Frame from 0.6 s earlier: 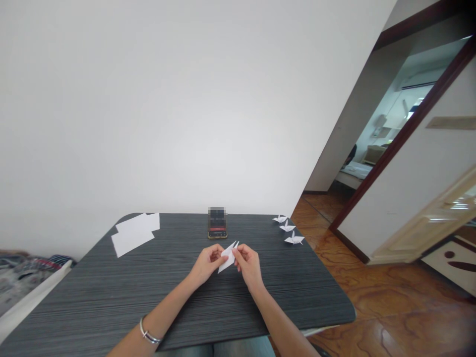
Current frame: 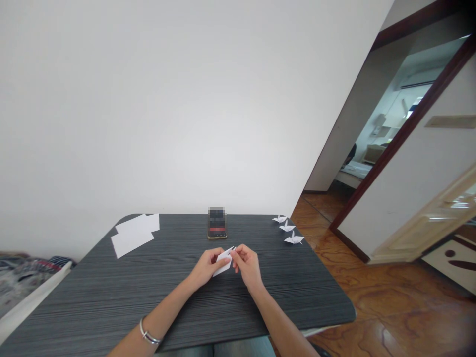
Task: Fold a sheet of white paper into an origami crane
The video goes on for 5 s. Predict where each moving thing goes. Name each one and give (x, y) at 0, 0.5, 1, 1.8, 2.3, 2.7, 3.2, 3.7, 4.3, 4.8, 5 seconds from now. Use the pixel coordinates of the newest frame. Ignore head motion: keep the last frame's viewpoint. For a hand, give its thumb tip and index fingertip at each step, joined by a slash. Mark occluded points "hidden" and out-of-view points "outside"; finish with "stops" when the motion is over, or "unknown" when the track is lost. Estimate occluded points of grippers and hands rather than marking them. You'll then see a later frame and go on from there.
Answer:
partly folded white paper crane: (225, 260) (224, 261) (224, 261) (224, 260) (224, 260) (225, 258) (225, 257) (226, 252) (226, 250) (226, 253) (228, 254)
left hand: (230, 260)/(225, 265) (230, 260)/(225, 266) (230, 261)/(224, 267) (230, 260)/(224, 267) (230, 260)/(224, 267) (227, 255)/(223, 263) (226, 255)/(222, 262) (226, 255)/(222, 258) (224, 251)/(219, 256) (225, 253)/(220, 258) (225, 251)/(224, 261)
right hand: (231, 251)/(233, 256) (234, 250)/(233, 252) (235, 250)/(234, 254) (234, 250)/(233, 256) (235, 248)/(234, 257) (234, 249)/(235, 258) (235, 247)/(235, 258) (235, 248)/(235, 255) (237, 249)/(238, 245) (234, 250)/(235, 248) (233, 250)/(233, 255)

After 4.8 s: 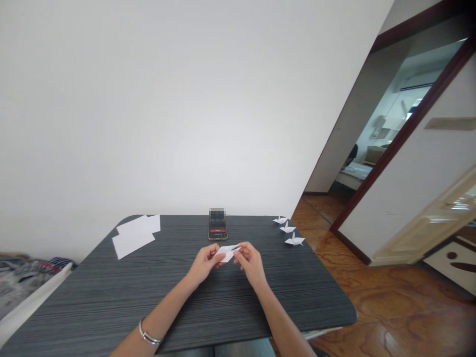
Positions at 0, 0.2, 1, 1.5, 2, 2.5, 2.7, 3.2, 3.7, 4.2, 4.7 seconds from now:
left hand: (226, 254)/(221, 259) (225, 252)/(224, 262) (228, 257)/(226, 266) (223, 250)/(225, 248) (222, 249)/(223, 250) (224, 254)/(220, 256) (223, 252)/(218, 255) (226, 256)/(228, 253) (224, 257)/(228, 252) (224, 258)/(229, 255) (224, 261)/(225, 262)
right hand: (235, 251)/(236, 249) (234, 251)/(233, 256) (237, 249)/(234, 253) (237, 248)/(235, 251) (234, 251)/(235, 254) (233, 253)/(235, 258) (234, 251)/(235, 258) (231, 255)/(233, 257) (233, 256)/(234, 257) (236, 257)/(235, 259) (237, 260)/(238, 263)

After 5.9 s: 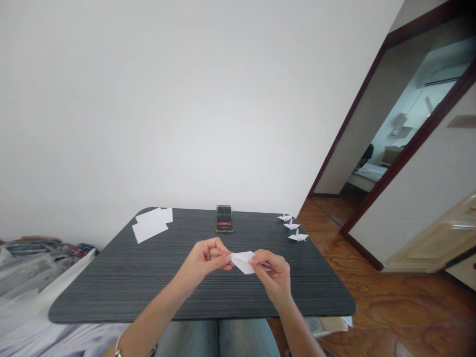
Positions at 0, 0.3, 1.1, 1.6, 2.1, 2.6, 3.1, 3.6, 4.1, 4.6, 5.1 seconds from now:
partly folded white paper crane: (243, 262) (241, 263) (240, 262) (240, 262) (240, 262) (238, 265) (237, 260) (235, 263) stops
left hand: (233, 258)/(228, 258) (229, 259)/(228, 258) (234, 260)/(235, 255) (233, 258)/(233, 257) (233, 257)/(233, 255) (234, 259)/(232, 263) (233, 255)/(230, 258) (235, 257)/(230, 261) (234, 256)/(226, 265) (236, 257)/(227, 266) (237, 262)/(229, 268)
right hand: (254, 262)/(250, 268) (253, 265)/(248, 270) (251, 262)/(247, 268) (251, 262)/(247, 267) (251, 262)/(246, 267) (246, 264)/(242, 271) (240, 256)/(238, 260) (238, 255)/(236, 265) (238, 258)/(233, 265) (238, 256)/(236, 269) (236, 262)/(237, 272)

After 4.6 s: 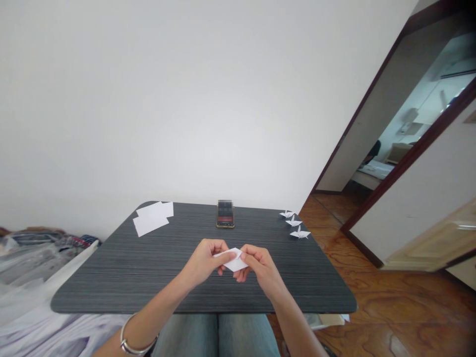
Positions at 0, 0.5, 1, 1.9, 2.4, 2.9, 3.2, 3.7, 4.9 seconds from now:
left hand: (237, 253)/(227, 262) (238, 259)/(230, 264) (237, 257)/(229, 267) (227, 255)/(229, 256) (225, 258)/(228, 252) (224, 253)/(223, 253) (224, 254)/(221, 253) (222, 251)/(221, 253) (225, 248)/(226, 259)

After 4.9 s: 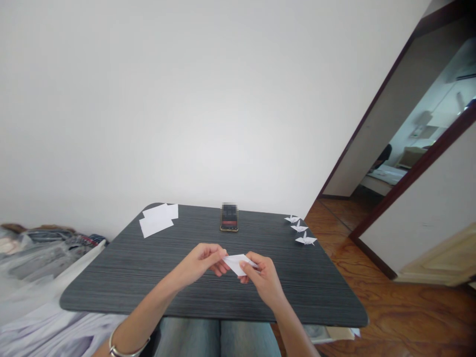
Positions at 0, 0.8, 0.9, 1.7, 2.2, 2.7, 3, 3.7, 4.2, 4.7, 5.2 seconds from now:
partly folded white paper crane: (237, 264) (238, 266) (237, 266) (235, 267) (235, 252) (239, 252) stops
left hand: (228, 252)/(230, 264) (236, 261)/(235, 270) (234, 262)/(236, 270) (236, 262)/(230, 270) (233, 249)/(227, 259) (234, 252)/(235, 251) (232, 259)/(231, 263) (229, 259)/(226, 261) (229, 257)/(229, 261) (231, 255)/(229, 259) (231, 255)/(230, 255)
right hand: (240, 262)/(241, 273) (242, 260)/(239, 275) (242, 260)/(239, 275) (237, 261)/(238, 274) (236, 265)/(235, 256) (242, 256)/(241, 259) (242, 256)/(242, 260) (243, 256)/(244, 260) (243, 258)/(244, 261) (243, 255)/(243, 260) (245, 253)/(245, 259)

